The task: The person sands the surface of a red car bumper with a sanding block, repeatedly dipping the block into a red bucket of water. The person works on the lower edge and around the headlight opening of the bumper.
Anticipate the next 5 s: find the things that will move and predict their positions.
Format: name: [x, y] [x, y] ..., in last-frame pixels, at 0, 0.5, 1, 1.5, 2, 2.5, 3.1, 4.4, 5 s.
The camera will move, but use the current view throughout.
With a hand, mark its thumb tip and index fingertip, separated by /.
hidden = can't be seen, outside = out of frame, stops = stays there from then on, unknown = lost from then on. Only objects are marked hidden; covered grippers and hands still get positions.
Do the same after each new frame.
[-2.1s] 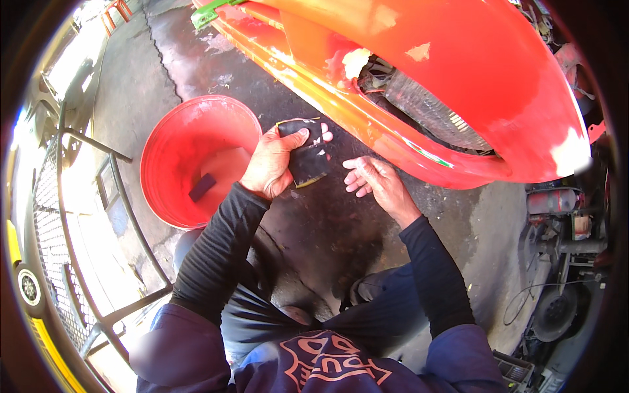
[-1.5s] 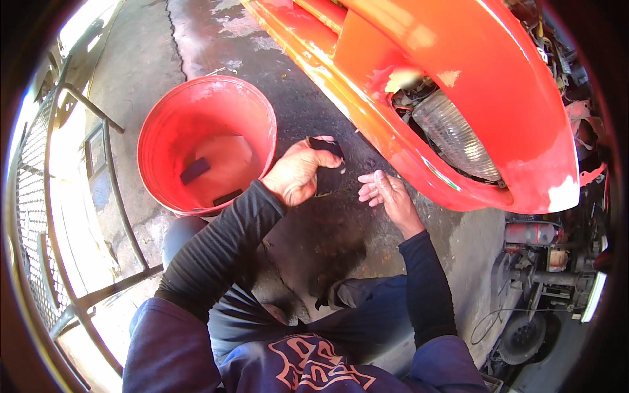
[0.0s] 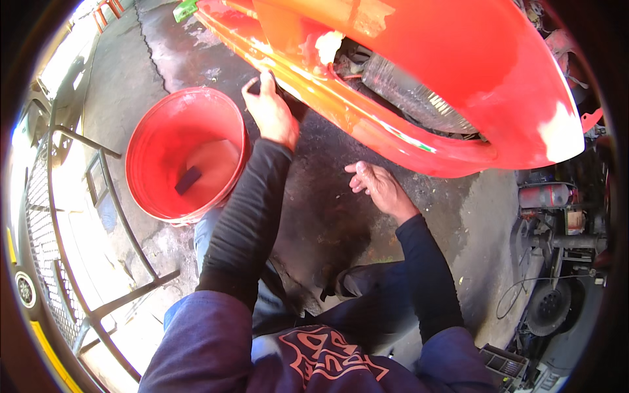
black sandpaper sheet: [283, 96] [288, 113] [288, 100] [288, 104] [294, 107] [286, 102] [286, 102] [312, 120] [313, 122]
left hand: [271, 75]/[268, 78] [268, 82]/[267, 85] [278, 81]/[277, 84] [278, 79]/[274, 81] [281, 80]/[277, 83] [272, 75]/[271, 79] [281, 79]/[277, 80] [293, 82]/[288, 86] [290, 83]/[286, 88]
right hand: [359, 163]/[349, 172] [346, 165]/[336, 173] [343, 169]/[335, 175] [339, 174]/[331, 175] [335, 178]/[326, 175] [328, 176]/[321, 174] [333, 178]/[324, 173] [328, 181]/[322, 174] [328, 183]/[321, 175]

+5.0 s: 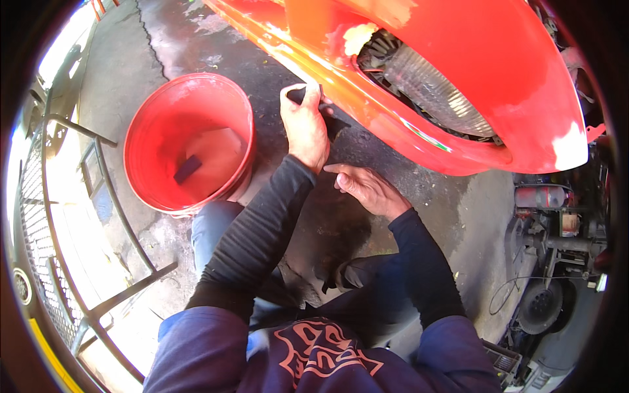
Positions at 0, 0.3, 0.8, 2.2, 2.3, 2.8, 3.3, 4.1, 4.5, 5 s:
black sandpaper sheet: [324, 113] [308, 99] [323, 112] [303, 89] [299, 87] [295, 85] [295, 88] [316, 122] [331, 73] [387, 133]
left hand: [303, 72]/[298, 76] [293, 66]/[286, 70] [317, 82]/[309, 84] [289, 66]/[286, 67] [288, 65]/[283, 66] [284, 60]/[280, 63] [292, 67]/[288, 69] [307, 89]/[308, 93] [324, 65]/[322, 68] [382, 127]/[379, 121]
right hand: [339, 176]/[329, 166] [337, 177]/[326, 168] [333, 175]/[323, 167] [338, 171]/[327, 163] [337, 172]/[327, 163] [334, 176]/[325, 164] [334, 167]/[327, 165] [416, 163]/[416, 133] [413, 129]/[396, 98] [420, 118]/[400, 90]

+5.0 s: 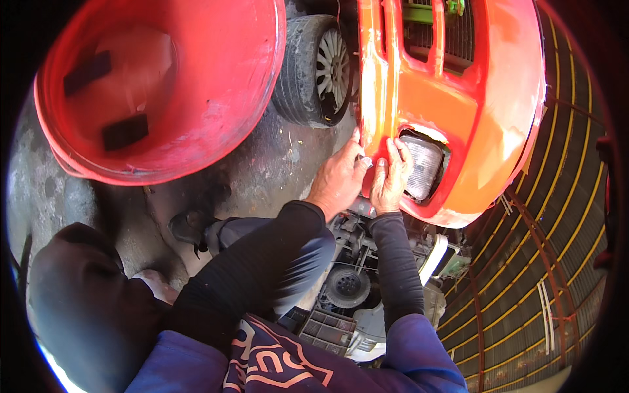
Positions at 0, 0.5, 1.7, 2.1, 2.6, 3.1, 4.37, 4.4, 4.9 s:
black sandpaper sheet: [363, 161] [331, 83] [356, 113] [358, 136] [351, 98] [355, 102] [357, 79] [358, 83] [331, 117]
left hand: [364, 156]/[358, 147] [336, 82]/[334, 76] [352, 123]/[362, 86] [352, 144]/[361, 108] [346, 99]/[344, 94] [355, 107]/[353, 103] [355, 92]/[356, 89] [355, 95]/[357, 92] [332, 102]/[340, 92]
right hand: [380, 160]/[388, 140] [378, 160]/[389, 141] [375, 164]/[392, 144] [374, 163]/[394, 143] [374, 164]/[394, 143] [371, 164]/[394, 142] [364, 167]/[391, 143] stops

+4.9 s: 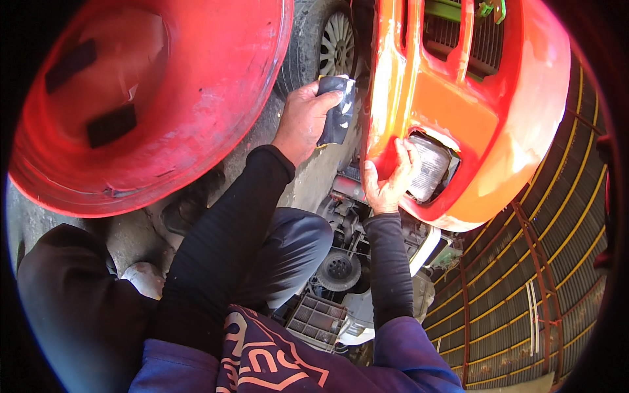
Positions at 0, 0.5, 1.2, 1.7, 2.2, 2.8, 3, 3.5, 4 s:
black sandpaper sheet: [336, 110] [371, 93] [375, 69] [345, 102] [362, 99] [362, 79] [361, 111] [349, 129] [358, 114]
left hand: [339, 94]/[347, 83] [371, 103]/[350, 74] [370, 97]/[366, 70] [346, 74]/[352, 75] [372, 78]/[375, 87] [374, 60]/[376, 70] [375, 68]/[376, 78] [354, 101]/[358, 110] [371, 86]/[376, 93]

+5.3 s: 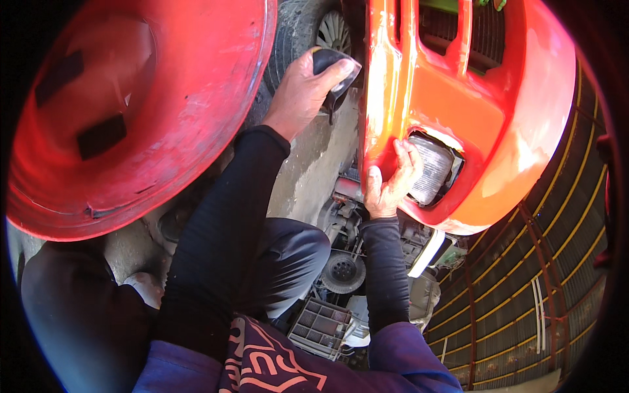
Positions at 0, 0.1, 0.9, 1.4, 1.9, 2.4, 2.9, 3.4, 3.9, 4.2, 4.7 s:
black sandpaper sheet: [334, 79] [344, 72] [348, 115] [328, 130] outside [226, 70] [255, 187] [268, 169] [282, 148] [292, 134] [314, 83]
red plastic bucket: [140, 113] [140, 113] [140, 113] [140, 113] [127, 30] [175, 140] [216, 230] stops
left hand: [350, 67]/[350, 65] [363, 59]/[359, 57] [371, 103]/[361, 103] [344, 131]/[340, 121] outside [215, 79]/[233, 64] [287, 180]/[269, 163] [230, 182]/[208, 166] [292, 127]/[282, 99] [312, 72]/[300, 43] [314, 68]/[300, 39]
right hand: [365, 164]/[397, 141] [365, 164]/[396, 141] [359, 164]/[394, 139] [353, 157]/[387, 133] [134, 168]/[143, 148] [196, 247]/[199, 244] [228, 227]/[221, 165] [145, 178]/[138, 166] [121, 167]/[109, 168] [287, 152]/[270, 125] [341, 26]/outside

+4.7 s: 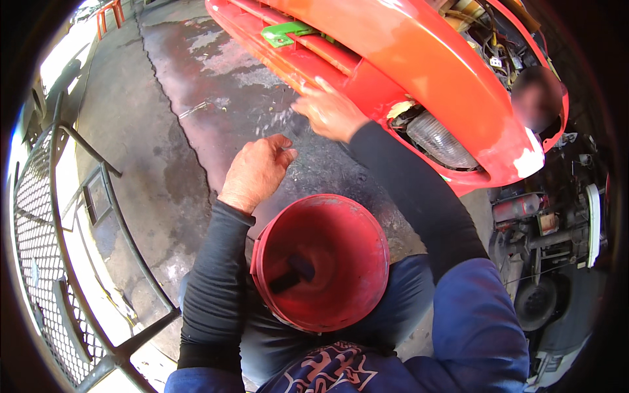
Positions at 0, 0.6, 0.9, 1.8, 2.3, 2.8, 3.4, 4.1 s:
black sandpaper sheet: [314, 155] [296, 118] [323, 243] [357, 214] [369, 221] [362, 209] [359, 206] [351, 209]
red plastic bucket: [320, 262] [320, 262] [320, 262] [336, 260] [331, 259] [329, 262] stops
blue sanding block: [301, 266] [301, 266] [301, 266] [301, 266] hidden hidden hidden [277, 56]
wet pale pink cloth: hidden hidden hidden hidden hidden [311, 239] [333, 246] [273, 91]
left hand: [292, 154]/[284, 146] [302, 130]/[282, 112] [306, 126]/[299, 102] [322, 224]/[326, 227] [313, 255]/[311, 256] [321, 240]/[320, 241] [316, 222]/[324, 217] [282, 54]/[272, 50]
right hand: [315, 114]/[301, 104] [308, 126]/[304, 104] [332, 230]/[319, 229] [371, 210]/[359, 204] [380, 216]/[371, 213] [374, 206]/[365, 202] [370, 203]/[360, 201] [366, 206]/[356, 203]

